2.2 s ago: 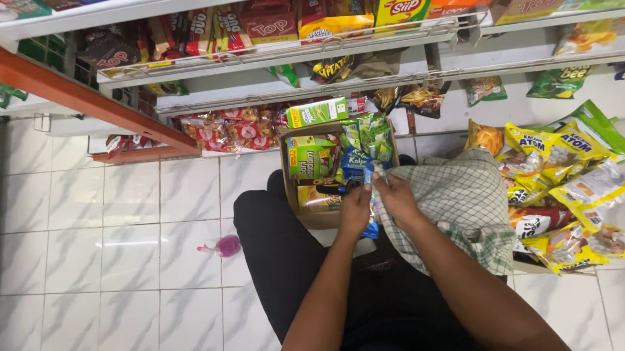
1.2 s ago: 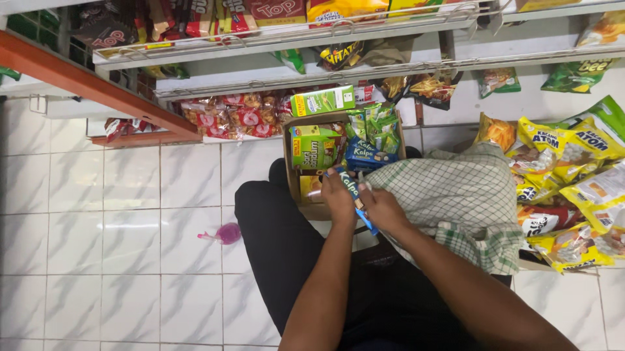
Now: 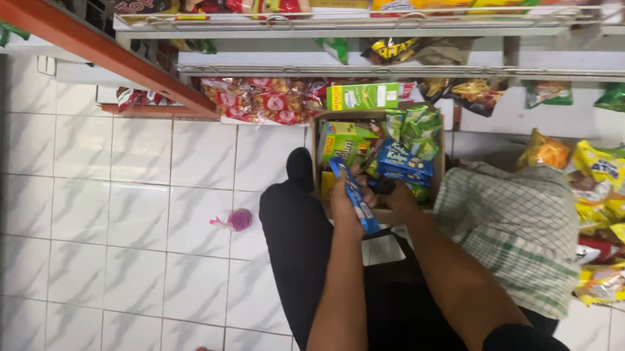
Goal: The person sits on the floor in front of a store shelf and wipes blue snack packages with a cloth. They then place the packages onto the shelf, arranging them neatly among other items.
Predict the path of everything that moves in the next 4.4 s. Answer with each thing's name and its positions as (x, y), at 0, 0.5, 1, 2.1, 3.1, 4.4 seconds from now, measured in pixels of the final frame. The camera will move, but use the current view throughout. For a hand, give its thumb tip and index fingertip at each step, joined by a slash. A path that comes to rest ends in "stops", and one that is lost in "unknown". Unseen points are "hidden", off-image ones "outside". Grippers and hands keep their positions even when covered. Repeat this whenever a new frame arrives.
blue Kalpa wafer packet: (354, 196) (369, 180) (368, 180) (358, 180) (400, 200) outside
black barcode scanner: (381, 185) (381, 175) (442, 198) (386, 210) hidden (340, 223)
left hand: (339, 172)/(358, 168) (366, 169)/(368, 163) (370, 171)/(374, 166) (362, 180)/(363, 174) (392, 196)/(391, 186) (413, 213)/(414, 214)
right hand: (380, 187)/(382, 188) (387, 174)/(379, 176) (427, 204)/(458, 169) (395, 238)/(402, 210) (403, 210)/(399, 208) outside

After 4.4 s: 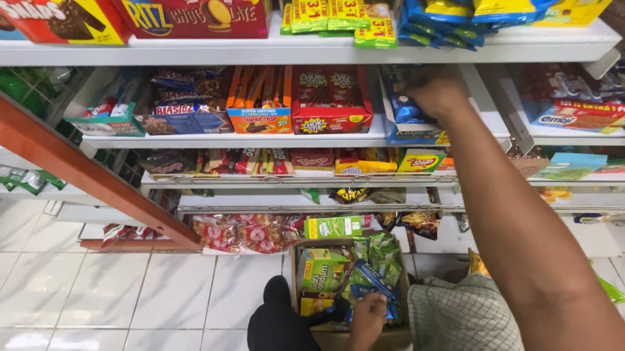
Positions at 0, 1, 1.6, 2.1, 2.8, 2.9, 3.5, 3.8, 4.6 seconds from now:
blue Kalpa wafer packet: (402, 95) (399, 92) (411, 88) (418, 85) (418, 84) (419, 83) hidden hidden hidden
blue Kalpa wafer packet: (375, 279) (375, 279) (375, 279) (375, 279) (375, 279) (375, 279) (375, 279) (375, 279) (371, 250)
left hand: (384, 299)/(386, 301) (384, 297)/(386, 301) (382, 296)/(383, 299) (381, 294)/(382, 297) (380, 294)/(382, 293) (380, 294)/(382, 293) (344, 282)/(349, 281) (336, 278)/(340, 276) (348, 278)/(347, 278)
right hand: (395, 89)/(408, 78) (396, 85)/(402, 87) (414, 82)/(417, 81) (401, 106)/(412, 83) (395, 116)/(408, 89) (394, 115)/(407, 91) (420, 213)/(418, 210) (368, 292)/(367, 292) (373, 270)/(376, 267)

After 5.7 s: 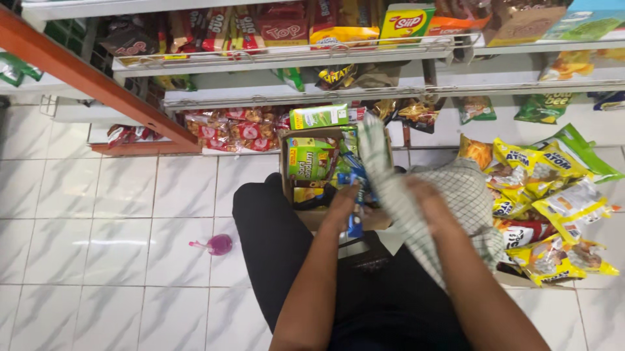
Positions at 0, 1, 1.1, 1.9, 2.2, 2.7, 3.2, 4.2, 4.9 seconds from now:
blue Kalpa wafer packet: (353, 210) (370, 212) (371, 221) (357, 211) (353, 186) (345, 184) (370, 183) (340, 168) (340, 166)
green and white checked cloth: (435, 205) (435, 209) (434, 213) (440, 223) (437, 227) (425, 217) (428, 218) (426, 208) (427, 212)
left hand: (356, 184)/(364, 188) (361, 191)/(370, 204) (363, 196)/(371, 207) (341, 216)/(342, 212) (360, 198)/(361, 197) (352, 218)/(357, 205) (370, 227)/(375, 220) (351, 201)/(349, 192) (333, 185)/(335, 185)
right hand: (408, 181)/(398, 179) (378, 190)/(375, 182) (376, 190)/(376, 184) (399, 206)/(400, 198) (383, 225)/(379, 217) (382, 208)/(379, 208) (380, 193)/(376, 197) (384, 186)/(384, 180) (376, 192)/(376, 190)

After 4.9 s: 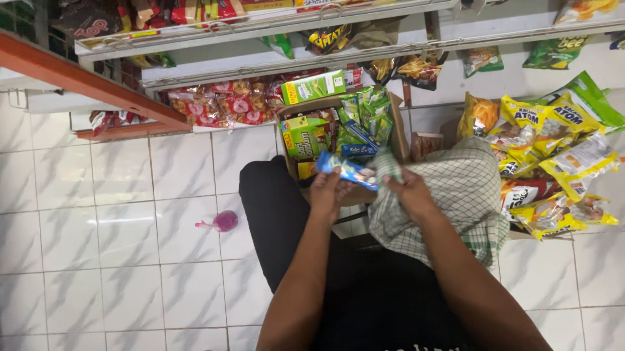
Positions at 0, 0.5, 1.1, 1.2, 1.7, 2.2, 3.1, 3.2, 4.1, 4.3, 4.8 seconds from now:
blue Kalpa wafer packet: (349, 172) (369, 177) (378, 196) (383, 191) (350, 176) (320, 177) (323, 190) (325, 190) (361, 187) (356, 193) (351, 193)
green and white checked cloth: (441, 203) (442, 201) (444, 202) (447, 201) (443, 206) (443, 204) (456, 195) stops
black barcode scanner: (325, 175) (325, 175) (325, 175) (325, 175) (325, 175) (325, 175) (329, 169) (329, 168) (390, 185) (386, 185) (393, 183)
left hand: (338, 170)/(340, 169) (369, 188)/(373, 186) (376, 214)/(383, 205) (376, 210)/(379, 206) (337, 174)/(337, 171) (310, 170)/(322, 172) (317, 183)/(330, 180) (320, 182)/(332, 181) (368, 183)/(374, 179) (362, 183)/(369, 181) (360, 183)/(362, 179)
right hand: (386, 177)/(385, 172) (378, 184)/(377, 181) (390, 173)/(387, 172) (401, 167)/(398, 167) (370, 196)/(372, 195) (375, 179)/(379, 168) (328, 167)/(340, 166) (331, 169)/(341, 166) (380, 190)/(391, 168) (376, 195)/(387, 173) (385, 202)/(394, 187)

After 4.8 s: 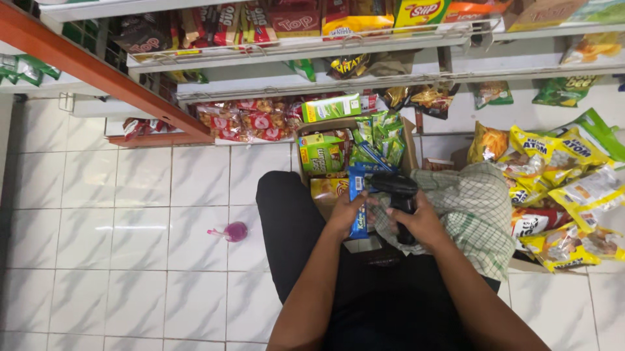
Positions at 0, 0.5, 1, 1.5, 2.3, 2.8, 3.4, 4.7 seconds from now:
blue Kalpa wafer packet: (357, 203) (357, 203) (359, 201) (358, 201) (369, 199) (357, 201) (355, 201) (351, 189)
green and white checked cloth: (461, 214) (461, 214) (461, 214) (461, 214) (461, 214) (452, 208) (446, 212) (459, 214)
black barcode scanner: (396, 193) (384, 192) (380, 189) (379, 191) (348, 190) (333, 189) stops
left hand: (366, 193)/(368, 191) (366, 201)/(369, 192) (370, 197)/(371, 189) (369, 198)/(369, 191) (372, 185)/(374, 183) (357, 183)/(361, 185) (348, 184)/(370, 185) (347, 182)/(344, 180)
right hand: (389, 211)/(398, 198) (386, 213)/(390, 194) (385, 210)/(385, 193) (383, 208)/(389, 189) (388, 200)/(383, 194) (396, 222)/(403, 221) (354, 223)/(363, 193) (375, 201)/(372, 204)

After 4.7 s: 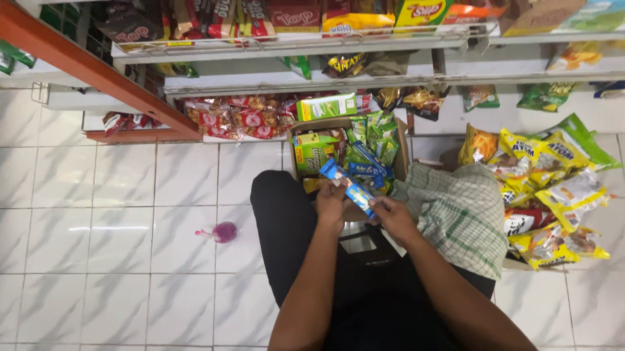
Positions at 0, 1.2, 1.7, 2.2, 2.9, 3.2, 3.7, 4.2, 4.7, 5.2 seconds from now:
blue Kalpa wafer packet: (349, 188) outside hidden hidden hidden hidden hidden hidden hidden hidden
blue Kalpa wafer packet: (368, 170) (368, 170) (368, 170) (368, 170) (365, 167) (362, 167) (351, 180) (357, 199) (359, 217) (370, 212)
green and white checked cloth: (454, 216) (435, 221) (433, 217) (421, 212) (443, 189) (443, 189) (437, 206) (443, 215) (439, 214) (440, 209)
left hand: (345, 181)/(342, 179) (367, 193)/(370, 194) (369, 194)/(369, 201) (367, 193)/(367, 197) (355, 196)/(356, 196) (355, 194)/(354, 194) (355, 189)/(354, 184) (363, 196)/(364, 194) (373, 209)/(372, 209) (377, 216)/(376, 214)
right hand: (372, 201)/(368, 204) outside unknown

